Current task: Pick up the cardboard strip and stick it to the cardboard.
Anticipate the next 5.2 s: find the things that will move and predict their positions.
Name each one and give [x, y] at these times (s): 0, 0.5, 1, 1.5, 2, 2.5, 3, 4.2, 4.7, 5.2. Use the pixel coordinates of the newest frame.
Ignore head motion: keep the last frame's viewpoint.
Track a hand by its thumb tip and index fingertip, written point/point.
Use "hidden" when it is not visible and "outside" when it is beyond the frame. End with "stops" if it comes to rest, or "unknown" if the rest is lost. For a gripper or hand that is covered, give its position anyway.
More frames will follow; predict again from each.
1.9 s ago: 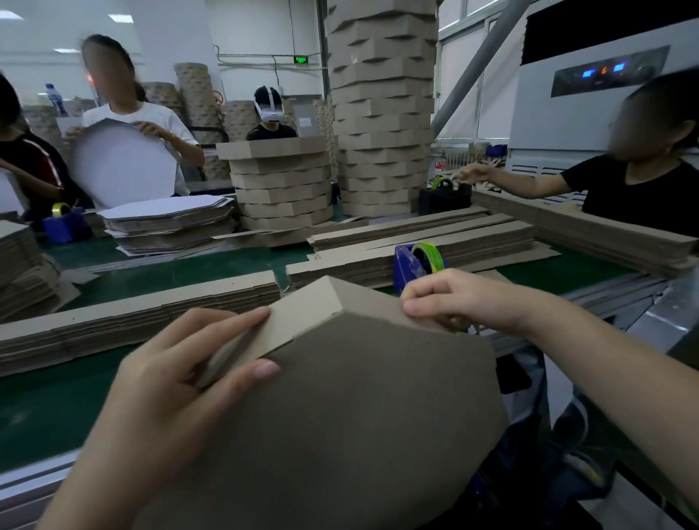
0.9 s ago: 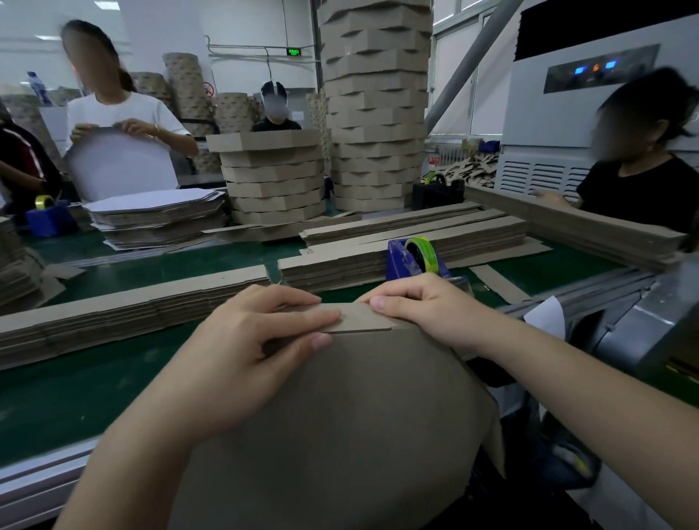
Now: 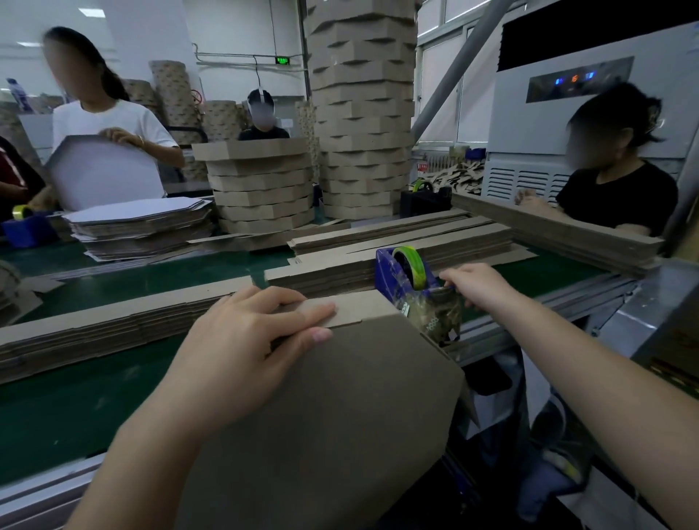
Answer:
piece of clear tape: hidden hidden hidden hidden hidden [457, 322] [340, 339] [331, 352] hidden hidden
left hand: [331, 329]/[339, 305] [323, 332]/[334, 308] [317, 333]/[329, 310] [320, 333]/[330, 312] [324, 335]/[334, 313] [327, 333]/[338, 310] [324, 333]/[340, 310] [348, 321]/[323, 334] [344, 334]/[321, 336] [377, 346]/[370, 292]
right hand: [438, 272]/[441, 290] [428, 280]/[442, 283] [406, 256]/[412, 258] [430, 285]/[433, 294] [437, 273]/[437, 272] [468, 316]/[470, 330] [337, 335]/[341, 358] [331, 343]/[325, 371] [365, 316]/[366, 358] [370, 292]/[358, 326]

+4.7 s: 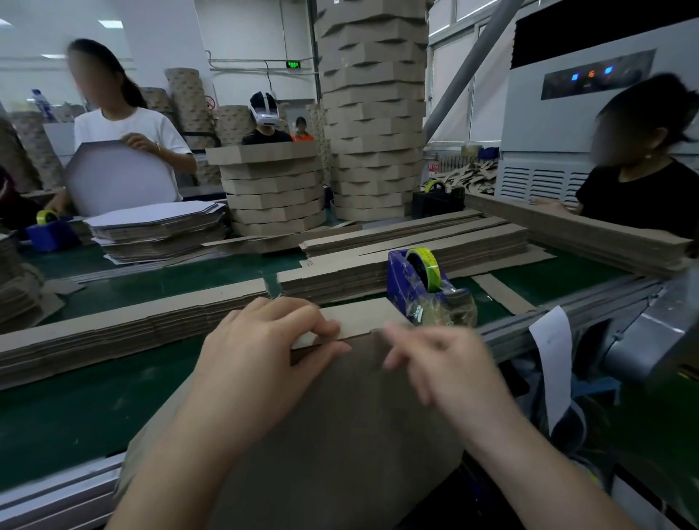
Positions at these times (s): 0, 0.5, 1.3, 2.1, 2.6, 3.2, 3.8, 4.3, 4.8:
octagonal cardboard tray: [317, 426] [317, 439] [322, 429] [329, 427] [331, 422] [331, 426] [334, 425] [326, 427] [321, 431]
piece of clear tape: hidden hidden hidden hidden hidden hidden [428, 302] [350, 336] [345, 354]
left hand: [357, 339]/[333, 341] [391, 353]/[382, 297] [261, 379]/[273, 332] [322, 354]/[350, 324] [339, 346]/[366, 323] [340, 349]/[367, 327] [345, 342]/[353, 331] [336, 349]/[349, 334] [331, 357]/[326, 330]
right hand: [378, 321]/[379, 364] [383, 297]/[370, 330] [367, 319]/[363, 313] [361, 319]/[355, 314] [434, 256]/[428, 267] [447, 282]/[448, 286] [441, 295]/[434, 299] [359, 340]/[338, 355] [349, 339]/[338, 376]

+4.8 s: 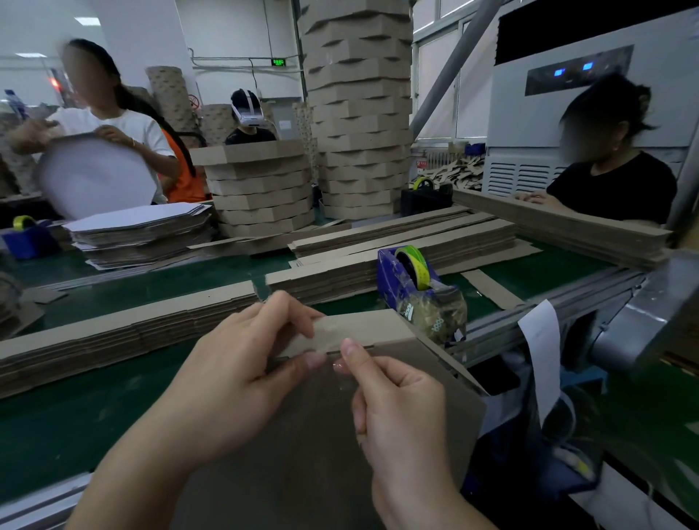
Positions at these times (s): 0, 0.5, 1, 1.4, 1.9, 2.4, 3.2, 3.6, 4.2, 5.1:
octagonal cardboard tray: [311, 437] [313, 438] [309, 431] [310, 433] [307, 420] [310, 431] [312, 426] [312, 430] [316, 432] [312, 436]
piece of clear tape: hidden hidden hidden hidden hidden hidden hidden hidden [461, 323] [362, 353]
left hand: [320, 360]/[315, 332] [339, 338]/[343, 344] [342, 342]/[323, 343] [334, 383]/[337, 328] [332, 337]/[331, 280] [328, 346]/[346, 323] [341, 346]/[360, 328] [347, 349]/[365, 327] [347, 338]/[363, 323] [341, 351]/[356, 325]
right hand: [339, 341]/[328, 379] [333, 364]/[321, 386] [326, 384]/[328, 434] [392, 300]/[374, 322] [400, 300]/[392, 316] [350, 311]/[353, 321] [396, 285]/[376, 294] [436, 280]/[436, 288] [470, 319]/[480, 335] [361, 338]/[357, 367]

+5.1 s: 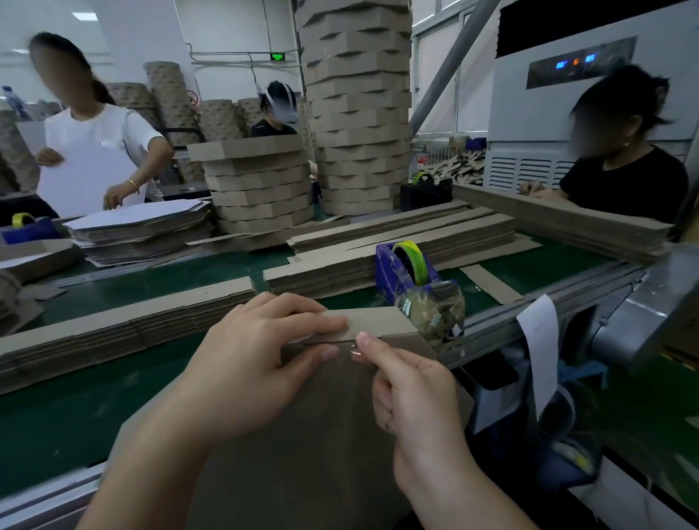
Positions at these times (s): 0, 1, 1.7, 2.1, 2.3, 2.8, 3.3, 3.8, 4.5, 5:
octagonal cardboard tray: [306, 432] [305, 434] [305, 435] [315, 427] [317, 425] [318, 426] [315, 424] [313, 410] [319, 411] [319, 412]
piece of clear tape: [356, 349] [355, 352] [333, 346] [319, 342] [311, 339] [330, 340] [326, 343] [322, 338] stops
left hand: [335, 347]/[351, 321] [371, 338]/[352, 335] [361, 351]/[346, 332] [358, 340]/[338, 324] [358, 348]/[341, 319] [387, 356]/[374, 306] [384, 354]/[374, 304] [379, 346]/[371, 297] stops
right hand: [356, 333]/[351, 363] [353, 360]/[347, 390] [389, 295]/[373, 315] [385, 291]/[378, 327] [372, 291]/[381, 327] [398, 273]/[379, 292] [433, 263]/[445, 285] [406, 254]/[413, 258] [432, 279]/[435, 285] [436, 269]/[442, 274]

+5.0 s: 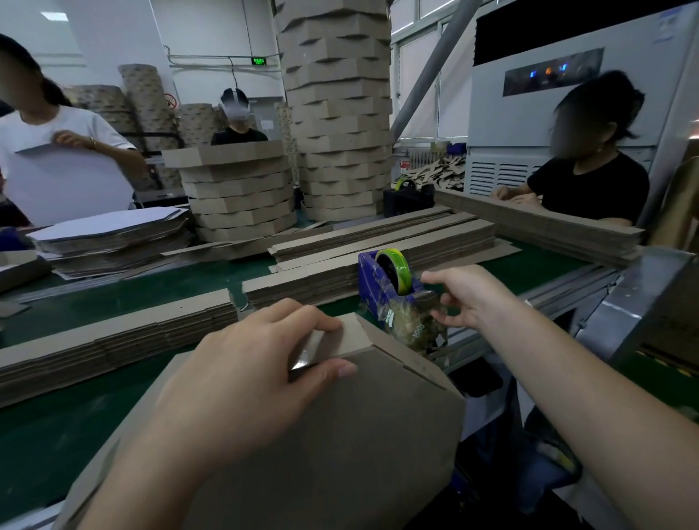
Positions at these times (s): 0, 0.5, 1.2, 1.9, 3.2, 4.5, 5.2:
octagonal cardboard tray: [295, 443] [293, 441] [289, 454] [295, 457] [291, 459] [283, 454] [282, 459]
piece of clear tape: hidden [435, 328] [364, 333] [365, 340] hidden hidden hidden
piece of clear tape: hidden hidden hidden hidden hidden [387, 283] [355, 322]
left hand: [358, 366]/[350, 319] [356, 363]/[346, 322] [353, 379]/[343, 328] [353, 375]/[354, 344] [336, 378]/[373, 313] [340, 376]/[318, 328] [340, 378]/[344, 310]
right hand: [419, 279]/[425, 283] [441, 325]/[445, 348] [366, 331]/[374, 340] [364, 343]/[395, 351] [414, 281]/[418, 285] [368, 267]/[378, 281] [361, 322]/[376, 328]

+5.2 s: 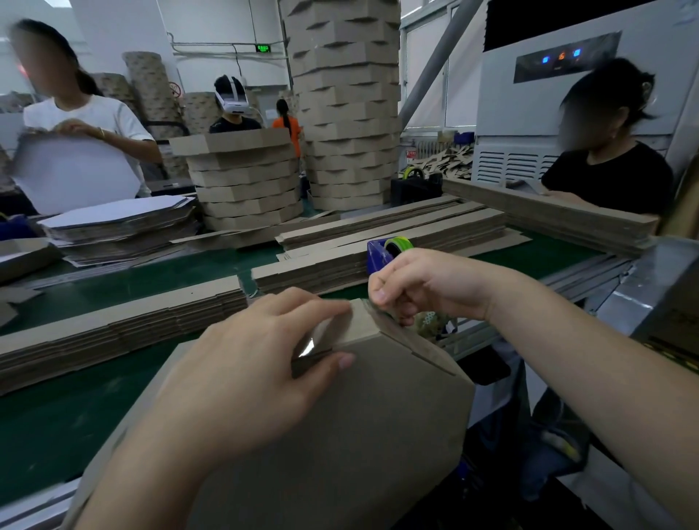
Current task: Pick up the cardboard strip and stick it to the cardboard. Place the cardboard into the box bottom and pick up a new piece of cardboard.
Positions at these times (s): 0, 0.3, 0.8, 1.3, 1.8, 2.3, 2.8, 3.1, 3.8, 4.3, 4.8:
octagonal cardboard tray: [300, 437] [299, 437] [284, 440] [300, 445] [200, 304] [50, 24] [100, 228] [60, 257] [79, 265] [95, 272] [95, 269]
piece of clear tape: [307, 346] [308, 347] [282, 346] hidden hidden hidden hidden hidden hidden hidden hidden
piece of clear tape: [369, 306] [362, 312] [341, 317] [286, 343] hidden hidden hidden hidden hidden hidden hidden
left hand: [357, 358]/[359, 293] [356, 361]/[362, 302] [336, 351]/[328, 310] [316, 388]/[298, 301] [136, 155]/[152, 85] outside [86, 289]/[67, 236] [35, 297]/[37, 272] [57, 296]/[75, 279] [67, 306]/[80, 308] [41, 291]/[56, 292]
right hand: [375, 306]/[390, 312] [362, 319]/[403, 324] [371, 302]/[385, 314] [306, 391]/[283, 294] [118, 129]/[123, 73] outside [134, 273]/[95, 224] [101, 286]/[63, 253] [132, 283]/[121, 274] [156, 273]/[146, 284] [89, 289]/[81, 272]

